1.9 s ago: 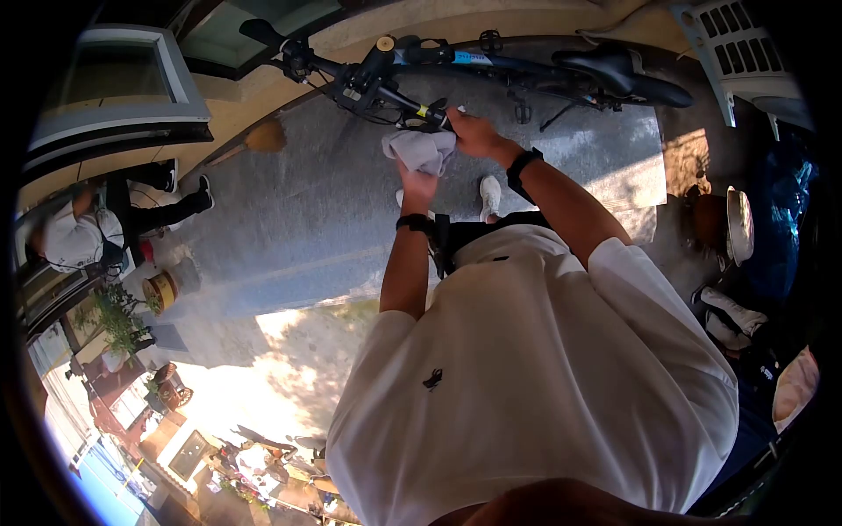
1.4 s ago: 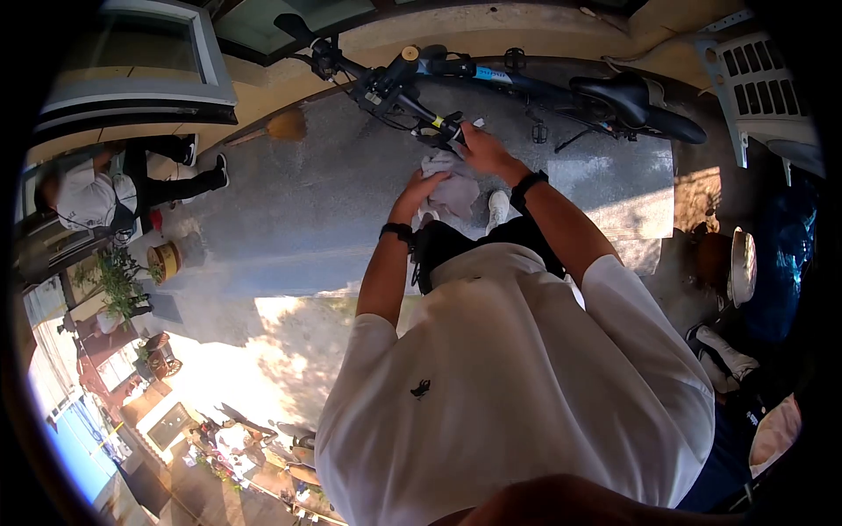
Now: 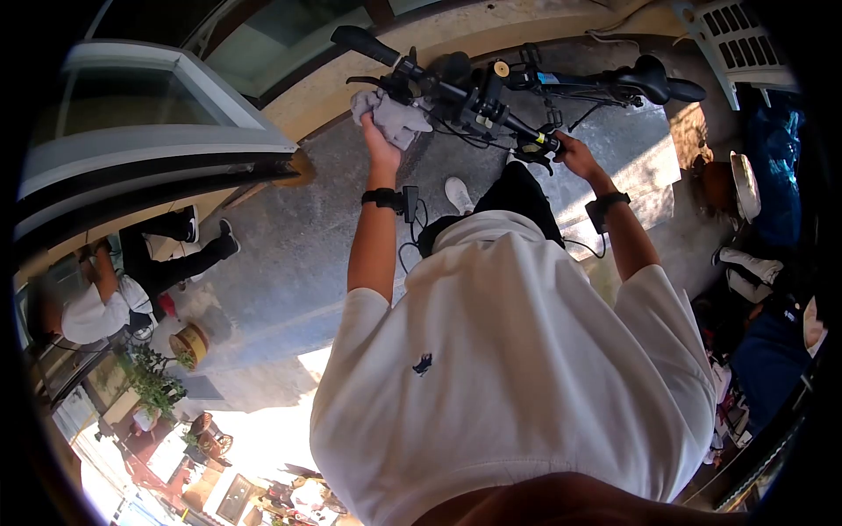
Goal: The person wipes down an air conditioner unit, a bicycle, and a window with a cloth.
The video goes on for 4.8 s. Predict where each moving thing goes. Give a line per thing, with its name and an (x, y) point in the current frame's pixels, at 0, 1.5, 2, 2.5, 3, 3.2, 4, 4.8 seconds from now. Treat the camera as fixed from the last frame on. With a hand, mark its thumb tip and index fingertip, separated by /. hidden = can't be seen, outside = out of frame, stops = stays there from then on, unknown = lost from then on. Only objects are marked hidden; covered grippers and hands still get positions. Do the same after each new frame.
light grey cloth: (391, 117) (384, 94) (385, 95) (356, 96) (351, 82) (370, 87) (330, 113) (356, 39)
left hand: (364, 108)/(381, 96) (383, 82)/(377, 78) (380, 81)/(372, 76) (321, 99)/(339, 81) (359, 85)/(349, 71) (367, 100)/(363, 73) (316, 98)/(311, 96) (374, 35)/(339, 34)
right hand: (558, 158)/(549, 134) (558, 156)/(551, 135) (558, 159)/(554, 140) (558, 158)/(553, 133) (559, 156)/(551, 135) (558, 156)/(552, 138) (561, 163)/(554, 141) (380, 68)/(362, 20)

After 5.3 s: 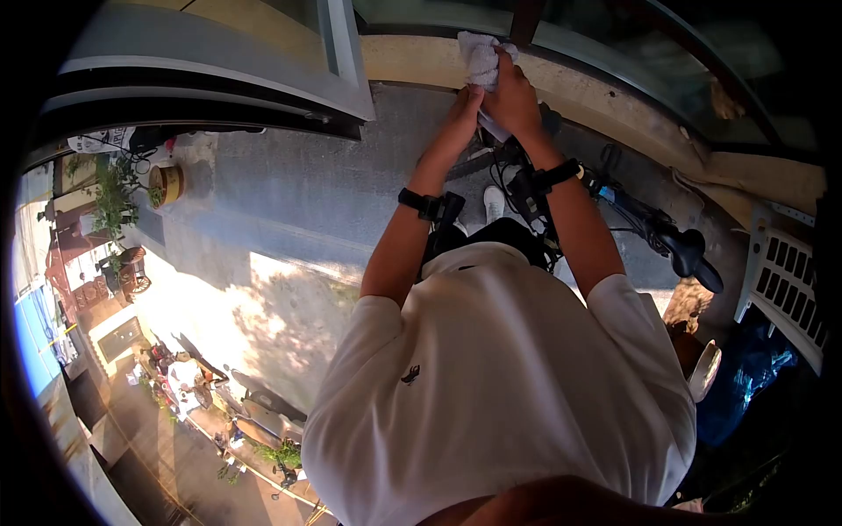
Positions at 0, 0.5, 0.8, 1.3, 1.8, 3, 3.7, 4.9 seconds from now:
light grey cloth: (484, 68) (473, 71) (498, 136) (462, 209) (512, 151) (397, 193) (406, 95) (342, 11)
left hand: (477, 89)/(481, 88) (424, 184)/(438, 148) (358, 224)/(377, 176) (449, 256)/(464, 185) (513, 129)/(508, 89) (385, 214)/(388, 157) (321, 190)/(297, 137) (235, 101)/(186, 108)
right hand: (472, 89)/(497, 49) (473, 74)/(503, 51) (497, 139)/(528, 122) (456, 243)/(481, 197) (554, 285)/(574, 271) (499, 269)/(510, 259) (388, 101)/(415, 65) (331, 8)/outside

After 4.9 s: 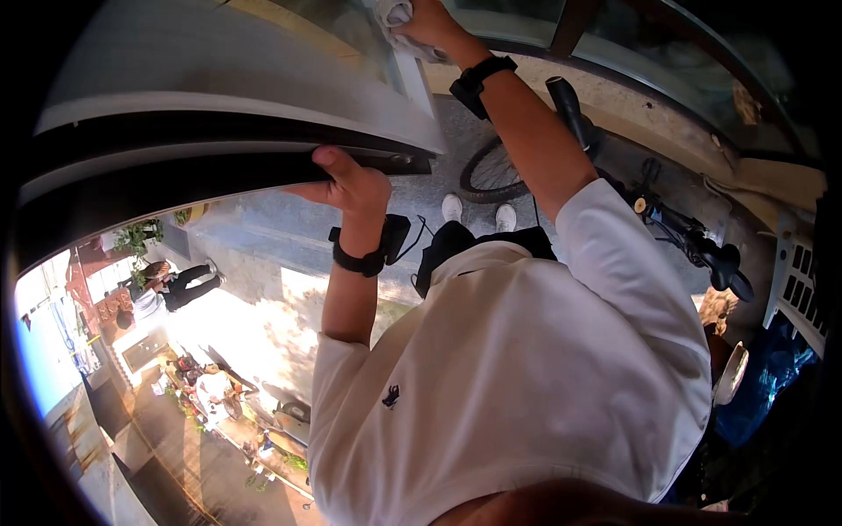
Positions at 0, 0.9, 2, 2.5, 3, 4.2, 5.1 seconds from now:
light grey cloth: (401, 26) (450, 108) (447, 102) (435, 87) (445, 95) (360, 70) outside
left hand: (322, 150)/(243, 152) (327, 144)/(284, 116) (323, 144)/(287, 117) (325, 147)/(286, 122) (331, 143)/(296, 114) (373, 98)/(348, 61) outside
right hand: (389, 23)/(401, 4) (439, 93)/(431, 74) (424, 66)/(414, 76) (411, 82)/(416, 54) (431, 82)/(406, 49) (261, 119)/(290, 67) (243, 122)/(303, 94)

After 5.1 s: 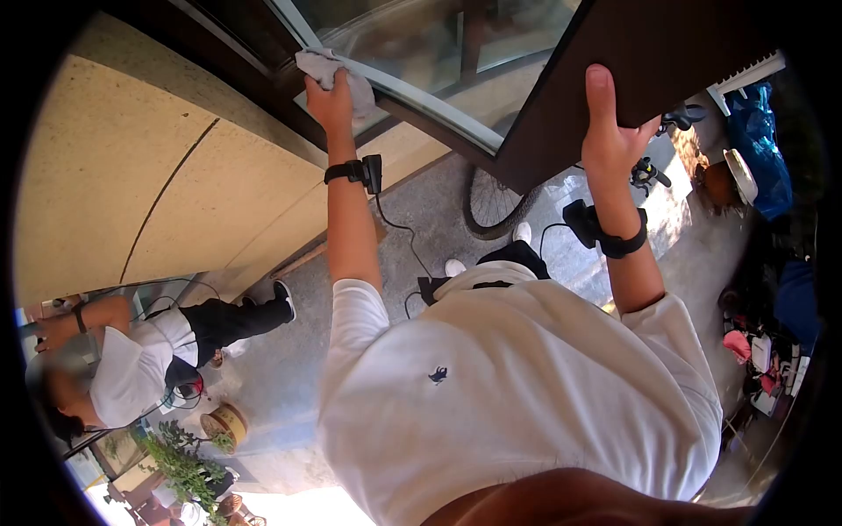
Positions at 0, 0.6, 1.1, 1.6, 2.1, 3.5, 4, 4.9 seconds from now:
light grey cloth: (334, 78) (476, 128) (485, 177) (448, 147) (419, 137) (360, 45) (383, 93) (532, 100)
left hand: (346, 69)/(318, 66) (485, 164)/(469, 129) (493, 188)/(478, 159) (440, 134)/(429, 120) (415, 123)/(404, 114) (356, 32)/(312, 32) (389, 66)/(363, 56) (536, 144)/(526, 98)
right hand: (592, 73)/(614, 54) (591, 74)/(608, 50) (595, 70)/(618, 46) (589, 66)/(618, 41) (598, 73)/(634, 38) (599, 75)/(629, 49) (590, 75)/(621, 48) (592, 74)/(621, 44)

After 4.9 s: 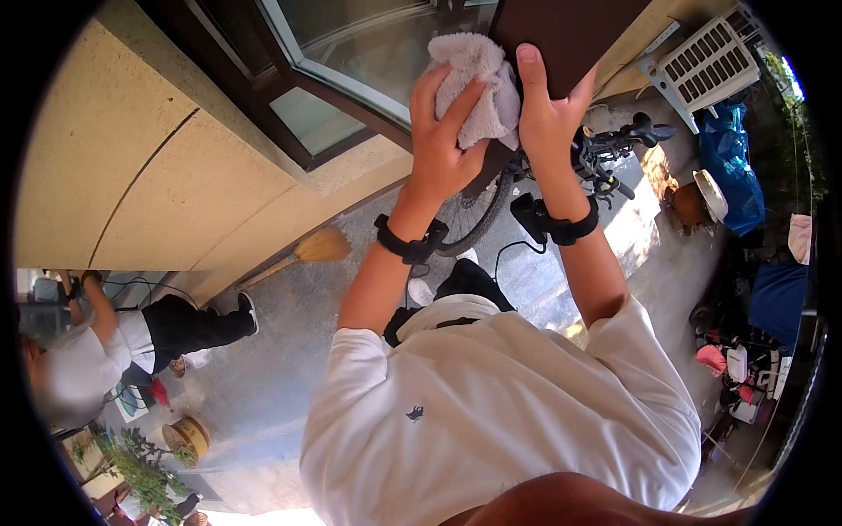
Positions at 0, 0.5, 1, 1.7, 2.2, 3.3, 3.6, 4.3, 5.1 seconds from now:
light grey cloth: (476, 87) (425, 79) (449, 133) (527, 139) (523, 89) (485, 169) (499, 182) (509, 230) (634, 202)
left hand: (481, 129)/(470, 83) (436, 99)/(412, 64) (458, 122)/(420, 94) (523, 150)/(476, 122) (517, 130)/(479, 91) (498, 186)/(474, 158) (507, 192)/(481, 167) (506, 232)/(494, 212) (627, 238)/(618, 233)
right hand: (523, 50)/(555, 27) (571, 66)/(574, 32) (546, 124)/(548, 95) (577, 146)/(587, 125) (565, 119)/(597, 86) (509, 169)/(507, 154) (522, 184)/(516, 164) (522, 231)/(512, 216) (645, 198)/(644, 183)

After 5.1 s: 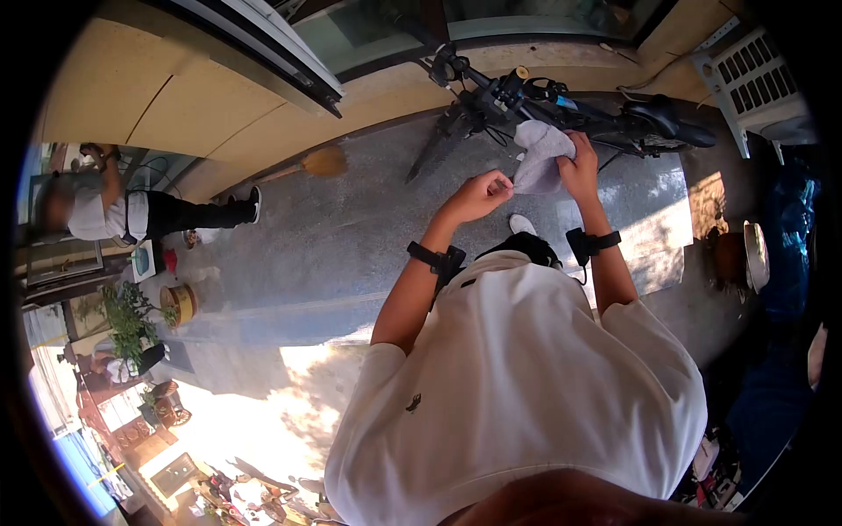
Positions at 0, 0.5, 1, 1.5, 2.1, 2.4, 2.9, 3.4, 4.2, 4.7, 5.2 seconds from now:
light grey cloth: (541, 155) (567, 143) (574, 155) (575, 153) (562, 148) (584, 160) (570, 171) (530, 164) (534, 180) (563, 165) (582, 164)
left hand: (512, 196)/(507, 189) (555, 166)/(536, 156) (547, 157)/(529, 156) (544, 147)/(540, 164) (538, 152)/(545, 170) (578, 159)/(565, 174) (570, 171)/(558, 168) (528, 160)/(530, 154) (552, 169)/(541, 168) (577, 159)/(571, 163) (594, 178)/(580, 186)
right hand: (562, 154)/(564, 134) (576, 129)/(576, 110) (583, 150)/(579, 131) (579, 157)/(578, 130) (575, 154)/(569, 134) (597, 156)/(589, 135) (591, 178)/(578, 161) (577, 159)/(576, 151) (589, 160)/(590, 152) (612, 173)/(589, 152) (603, 156)/(592, 161)

